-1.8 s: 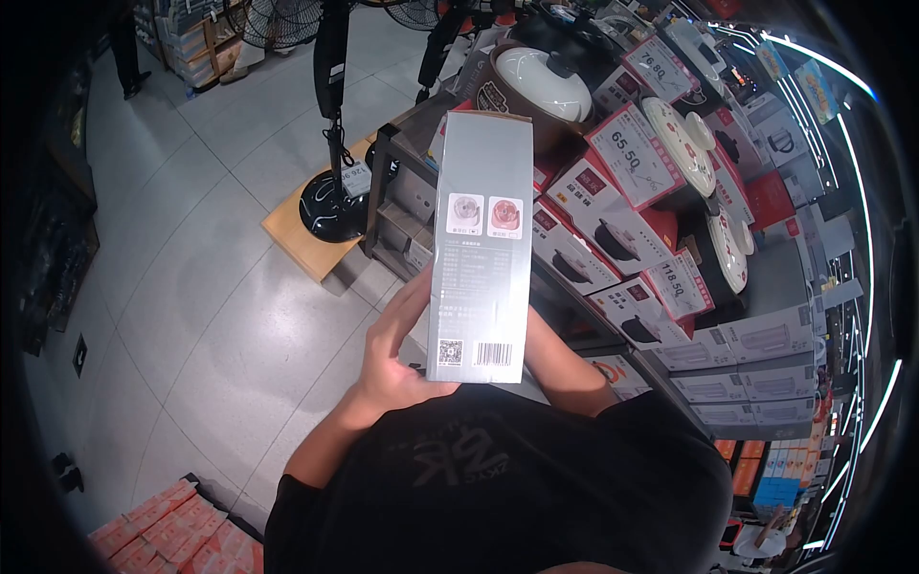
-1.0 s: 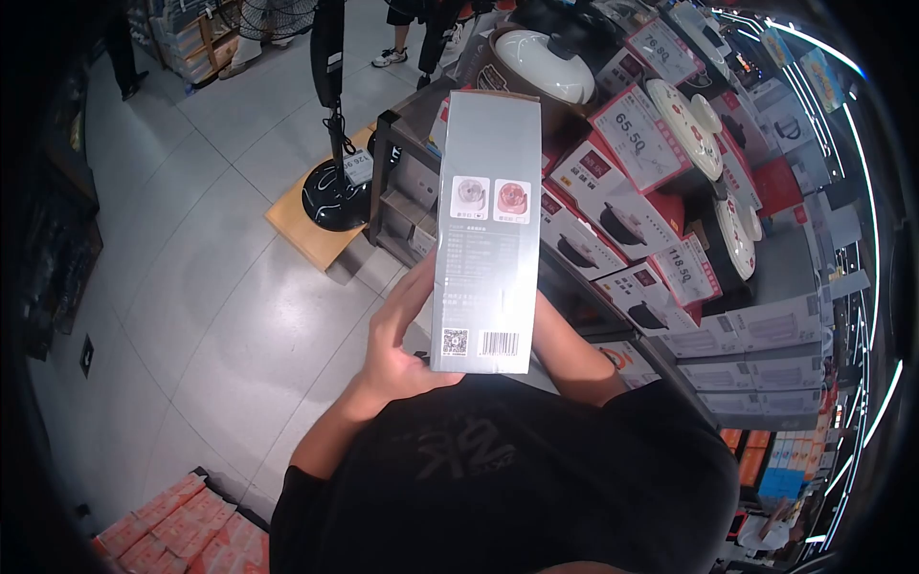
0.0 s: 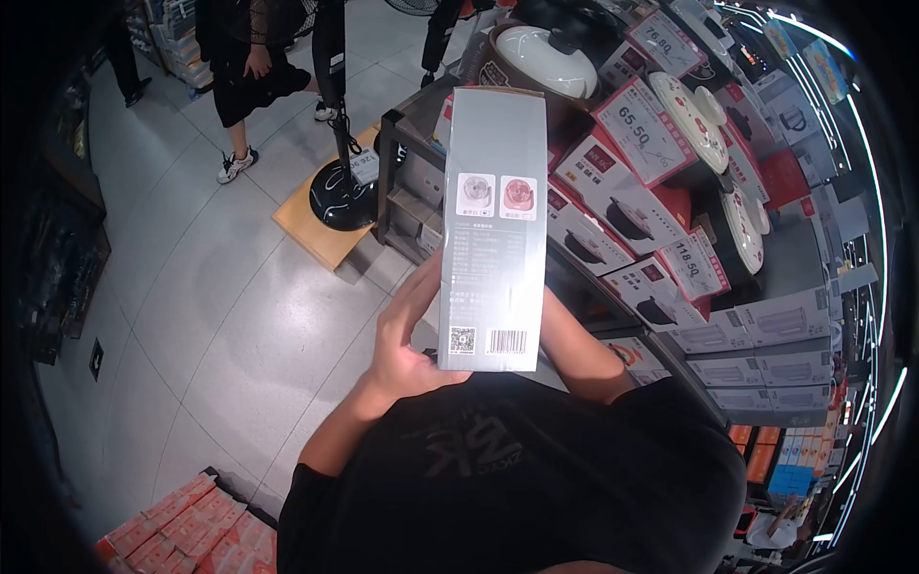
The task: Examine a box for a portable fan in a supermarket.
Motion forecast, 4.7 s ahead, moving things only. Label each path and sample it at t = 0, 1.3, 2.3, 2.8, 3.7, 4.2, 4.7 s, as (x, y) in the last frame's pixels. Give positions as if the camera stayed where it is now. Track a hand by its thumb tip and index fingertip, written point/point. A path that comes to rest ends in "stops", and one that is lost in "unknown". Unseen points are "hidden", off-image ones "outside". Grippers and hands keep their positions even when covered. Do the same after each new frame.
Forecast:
gray and peach portable fan box: (495, 228) (493, 231) (461, 231) (456, 223) (500, 294) (543, 283) (553, 296)
left hand: (474, 359)/(450, 264) (473, 363)/(447, 265) (439, 352)/(423, 290) (415, 315)/(405, 271) (364, 387)/(352, 385) (359, 385)/(350, 385) (363, 389)/(353, 393)
right hand: (528, 198)/(460, 208) (523, 204)/(459, 214) (515, 201)/(462, 208) (535, 228)/(501, 216) (527, 323)/(541, 289) (559, 309)/(581, 285) (575, 297)/(582, 291)

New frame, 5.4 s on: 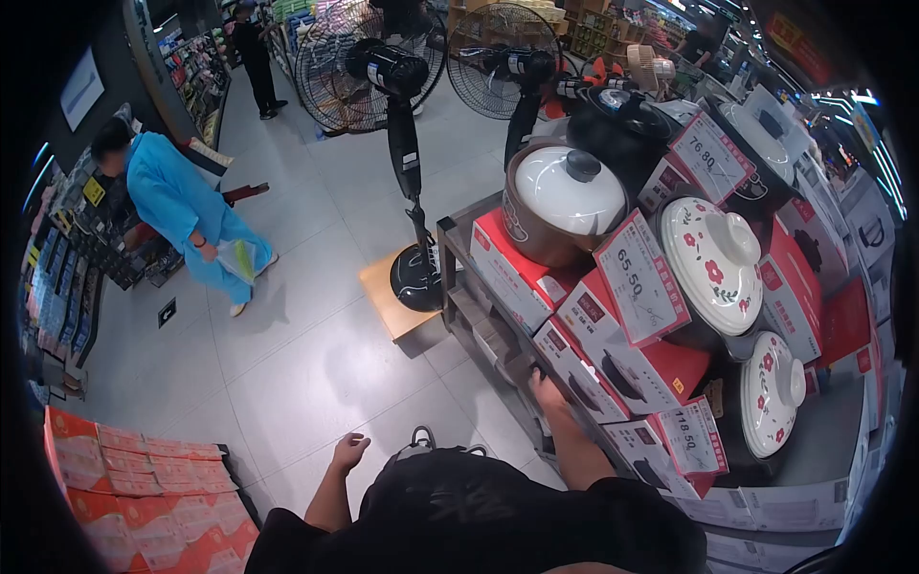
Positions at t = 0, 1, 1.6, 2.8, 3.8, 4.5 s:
gray and peach portable fan box: (527, 367) hidden (492, 377) (463, 350) (474, 362) (473, 358)
left hand: (368, 441)/(362, 439) (368, 412)/(364, 408) (384, 429)/(375, 422) (436, 443)/(410, 366) (443, 451)/(421, 377) (440, 446)/(419, 376)
right hand: (534, 372)/(553, 362) (533, 343)/(545, 331) (508, 413)/(533, 388) (535, 342)/(499, 331) (537, 345)/(499, 334) unknown

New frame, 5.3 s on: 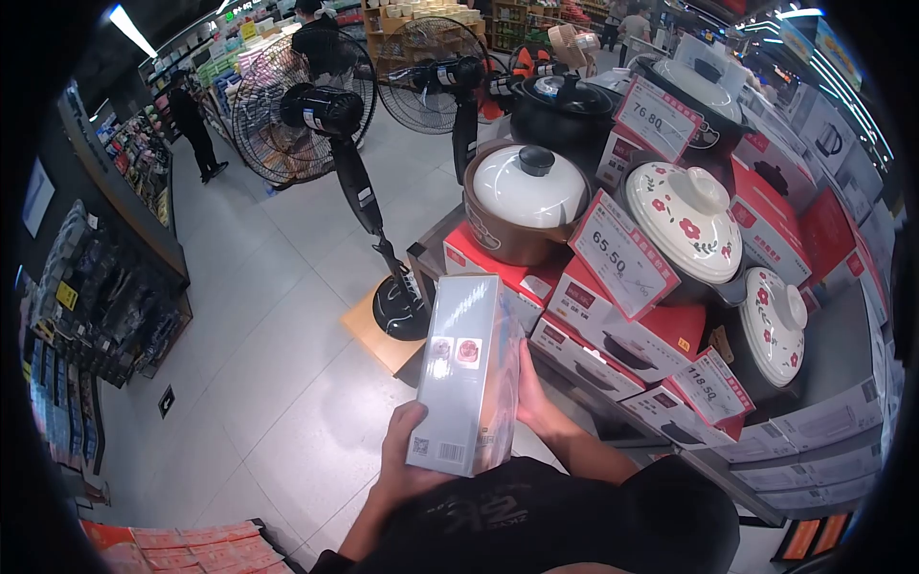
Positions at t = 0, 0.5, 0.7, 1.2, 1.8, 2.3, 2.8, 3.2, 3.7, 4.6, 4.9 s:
gray and peach portable fan box: (467, 375) (464, 373) (466, 372) (468, 374) (464, 374) (464, 369) (453, 365) (456, 359) (465, 352) (448, 375) (455, 395)

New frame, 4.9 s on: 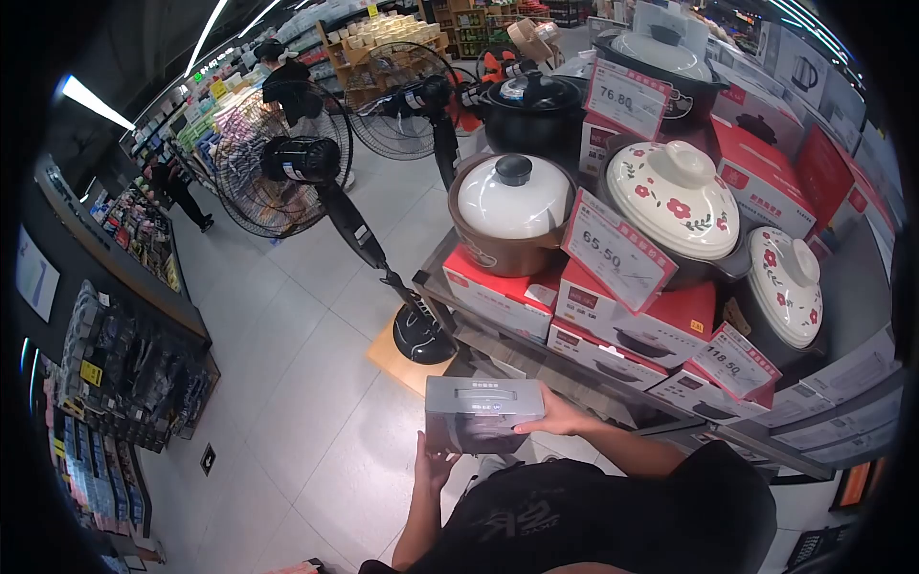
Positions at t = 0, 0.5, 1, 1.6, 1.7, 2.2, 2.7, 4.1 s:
gray and peach portable fan box: (482, 413) (550, 379) (547, 380) hidden hidden hidden (596, 401) (610, 403)
left hand: (426, 435)/(439, 431) (441, 510)/(431, 509) (447, 498)/(440, 496) (442, 527)/(433, 528) (444, 528)/(435, 529) (447, 536)/(440, 539) (440, 506)/(432, 506) (460, 488)/(453, 483)
right hand: (522, 431)/(528, 389) (563, 401)/(580, 377) (569, 374)/(584, 361) (601, 379)/(586, 363) (596, 379)/(582, 363) (583, 360)/(583, 347) (619, 393)/(629, 388) (634, 419)/(633, 398)

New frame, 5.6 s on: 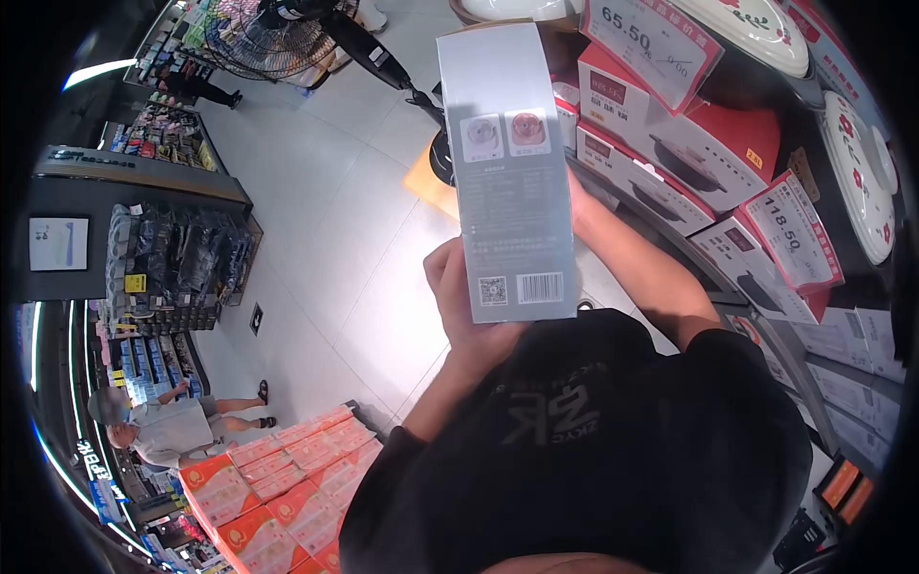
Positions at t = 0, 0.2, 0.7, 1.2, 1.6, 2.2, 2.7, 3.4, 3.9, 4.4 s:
gray and peach portable fan box: (510, 172) (524, 185) (521, 196) (424, 259) (403, 300) (391, 331) (371, 337) (424, 357) (510, 402) (510, 403)
left hand: (546, 300)/(463, 233) (554, 308)/(490, 246) (505, 342)/(447, 271) (413, 393)/(356, 339) (380, 409)/(333, 365) (374, 430)/(326, 385) (363, 434)/(318, 392) (404, 429)/(364, 382) (440, 444)/(414, 398) (427, 445)/(426, 390)
right hand: (547, 125)/(492, 143) (554, 128)/(500, 147) (556, 168)/(495, 182) (446, 231)/(419, 235) (457, 251)/(422, 252) (443, 274)/(403, 271) (415, 289)/(394, 279) (518, 340)/(468, 300) (611, 418)/(573, 358) (608, 423)/(570, 366)

